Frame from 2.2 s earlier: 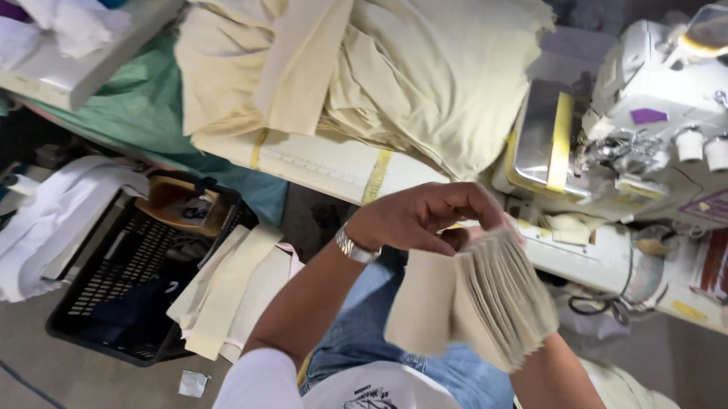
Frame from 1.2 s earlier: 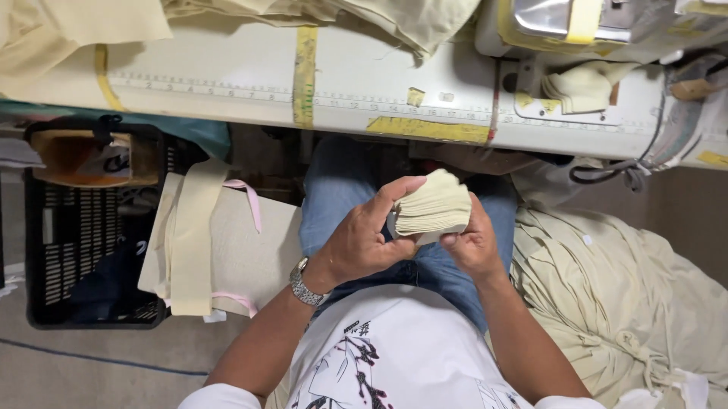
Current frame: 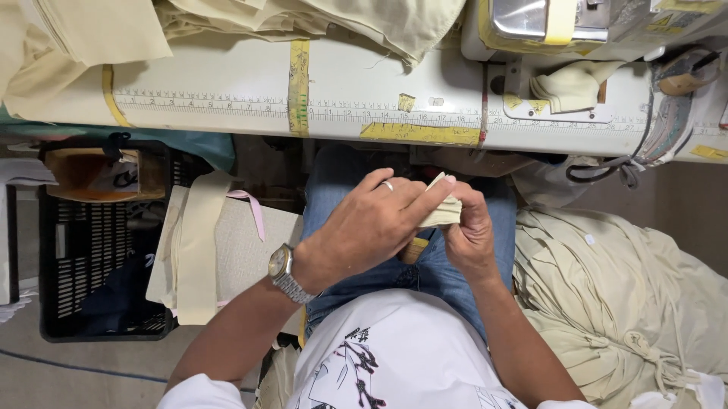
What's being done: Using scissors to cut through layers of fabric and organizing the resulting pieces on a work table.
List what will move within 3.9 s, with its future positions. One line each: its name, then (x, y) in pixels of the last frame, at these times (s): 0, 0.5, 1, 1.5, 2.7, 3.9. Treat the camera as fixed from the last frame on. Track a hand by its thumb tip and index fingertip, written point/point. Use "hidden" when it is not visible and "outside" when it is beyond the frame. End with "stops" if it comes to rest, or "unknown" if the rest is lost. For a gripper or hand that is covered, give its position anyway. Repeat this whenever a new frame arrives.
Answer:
stack of cream fabric strips: (441, 208) (522, 126) (303, 78) (339, 93) (297, 89) (322, 75)
left hand: (414, 223)/(450, 179) (579, 128)/(624, 48) outside (161, 90)/(139, 68) (97, 63)/(86, 61) (197, 57)/(205, 57)
right hand: (445, 218)/(447, 196) (416, 211)/(419, 179) (509, 151)/(508, 127) (472, 140)/(486, 99) (466, 118)/(462, 87) (458, 115)/(451, 87)

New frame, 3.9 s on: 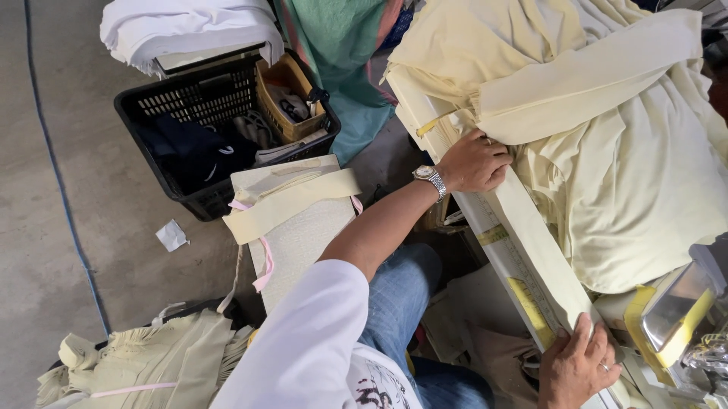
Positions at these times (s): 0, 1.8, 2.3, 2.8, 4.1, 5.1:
stack of cream fabric strips: (532, 236) (539, 230) (551, 228) (539, 224) stops
black-handled scissors: hidden hidden (526, 393) (522, 360) (540, 327) (563, 319)
left hand: (504, 167)/(498, 167) (488, 183)/(498, 172) (556, 294)/(567, 290) (577, 303)/(565, 297) (571, 305)/(571, 303) (570, 306)/(573, 307)
right hand: (568, 332)/(586, 317) outside outside/(499, 384) (510, 382)/(505, 356) (523, 332)/(515, 321) (550, 328)/(532, 316)

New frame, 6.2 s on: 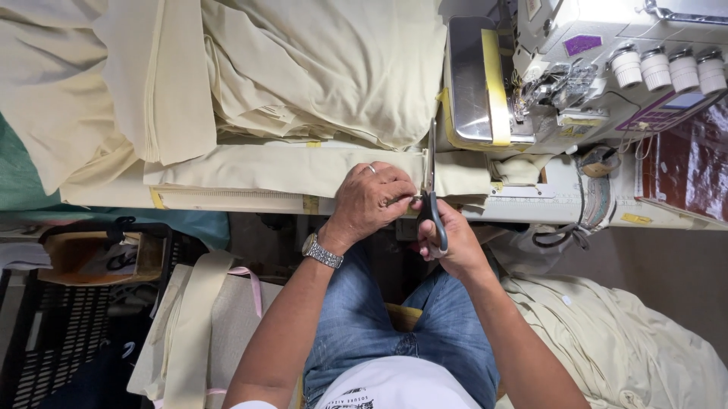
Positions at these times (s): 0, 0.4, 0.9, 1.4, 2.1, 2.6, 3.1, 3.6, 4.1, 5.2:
stack of cream fabric strips: (313, 170) (337, 171) (333, 166) (334, 167) (329, 167) (327, 168) (325, 167) (328, 166) (321, 168) (283, 162)
black-handled scissors: (431, 193) (438, 245) (470, 234) (458, 246) (474, 250) (432, 254) (425, 218) (426, 212) (427, 201) (443, 219)
left hand: (410, 198)/(413, 194) (314, 149)/(308, 137) (403, 184)/(403, 182) (405, 184)/(406, 182) (417, 194)/(413, 187) (418, 182)/(411, 185) (418, 187)/(414, 188) (418, 188)/(416, 190) (414, 192)/(414, 192) (336, 156)/(338, 157)
right hand: (417, 219)/(413, 209) (448, 280)/(413, 256) (476, 260)/(447, 241) (476, 277)/(431, 251) (462, 280)/(457, 249) (427, 284)/(418, 263) (412, 244)/(409, 227) (416, 236)/(410, 222) (420, 228)/(414, 215) (443, 252)/(423, 229)

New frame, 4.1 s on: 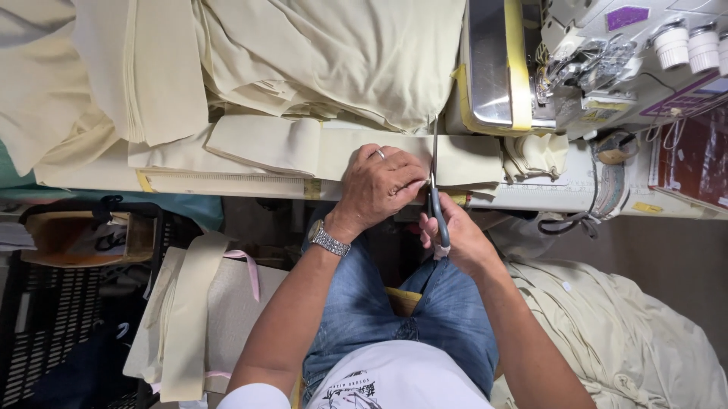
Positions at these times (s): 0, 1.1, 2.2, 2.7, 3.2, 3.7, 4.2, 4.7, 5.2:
stack of cream fabric strips: (322, 153) (282, 148) (327, 153) stops
black-handled scissors: (433, 189) (452, 210) (508, 234) (433, 252) (428, 208) (430, 206) (433, 203) (436, 191) (444, 187)
left hand: (422, 181)/(422, 180) (340, 142)/(343, 143) (419, 180)/(417, 175) (423, 172)/(415, 173) (425, 174)/(417, 175) (428, 180)/(422, 172) (424, 179)/(419, 177) stops
right hand: (426, 218)/(418, 203) (452, 246)/(429, 219) (500, 258)/(482, 226) (428, 290)/(418, 260) (415, 236)/(411, 218) (420, 232)/(412, 219) (417, 232)/(413, 217) (423, 222)/(419, 207) (432, 208)/(426, 197)

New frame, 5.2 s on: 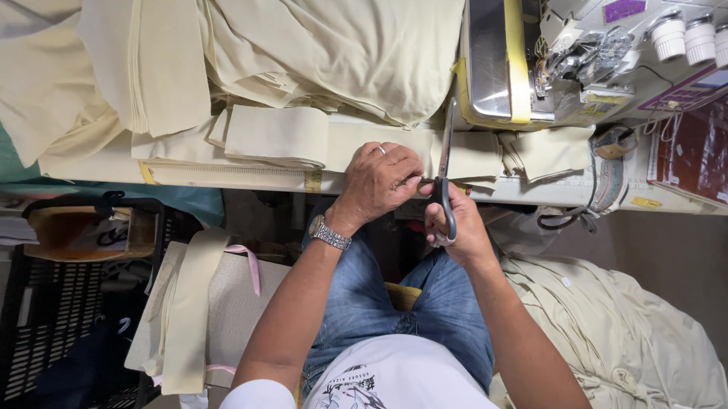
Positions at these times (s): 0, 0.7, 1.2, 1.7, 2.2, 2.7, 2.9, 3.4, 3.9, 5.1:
black-handled scissors: (441, 182) (455, 225) (525, 214) (429, 249) (427, 204) (428, 200) (430, 192) (430, 183) (446, 193) (462, 241)
left hand: (420, 177)/(415, 175) (398, 171)/(400, 165) (421, 170)/(413, 170) (419, 167)/(413, 170) (423, 169)/(416, 169) (422, 173)/(417, 172) (423, 177)/(421, 173) (420, 179)/(415, 178) (402, 167)/(399, 160) (417, 171)/(410, 176)
right hand: (429, 203)/(423, 192) (458, 247)/(430, 229) (510, 227)/(498, 211) (418, 283)/(412, 258) (414, 229)/(409, 213) (414, 227)/(410, 212) (418, 218)/(410, 207) (418, 211)/(418, 205) (427, 223)/(425, 202) (449, 271)/(443, 238)

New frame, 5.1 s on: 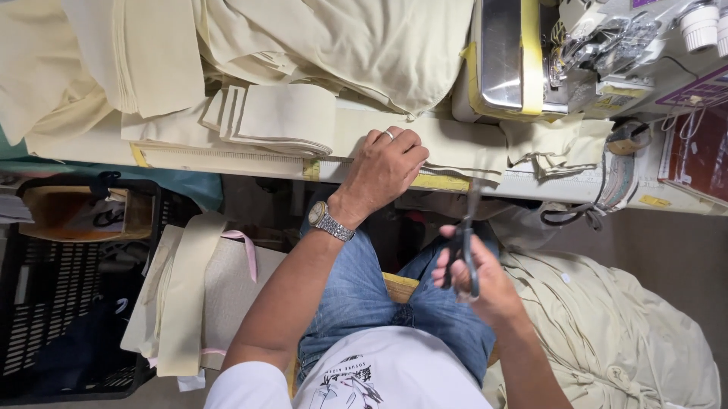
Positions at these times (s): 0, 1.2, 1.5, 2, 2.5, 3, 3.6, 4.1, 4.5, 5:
stack of cream fabric strips: (334, 132) (336, 129) (337, 129) (337, 130) (337, 130) (359, 138) (338, 130) stops
black-handled scissors: (465, 233) (431, 189) (434, 190) (437, 180) (440, 172) (447, 206) (518, 196) (462, 234) (432, 237) (432, 192)
left hand: (422, 159)/(415, 163) (428, 159)/(421, 159) (427, 160)/(421, 161) (427, 164)/(423, 162) (425, 165)/(422, 164) (337, 120)/(342, 112) (416, 164)/(417, 161) (425, 158)/(418, 162) stops
right hand: (451, 263)/(446, 229) (417, 215)/(411, 199) (419, 216)/(414, 203) (420, 211)/(417, 196) (426, 198)/(421, 191) (445, 229)/(425, 214) (533, 201)/(495, 187) (446, 272)/(443, 238) (424, 271)/(414, 249) (419, 217)/(413, 203)

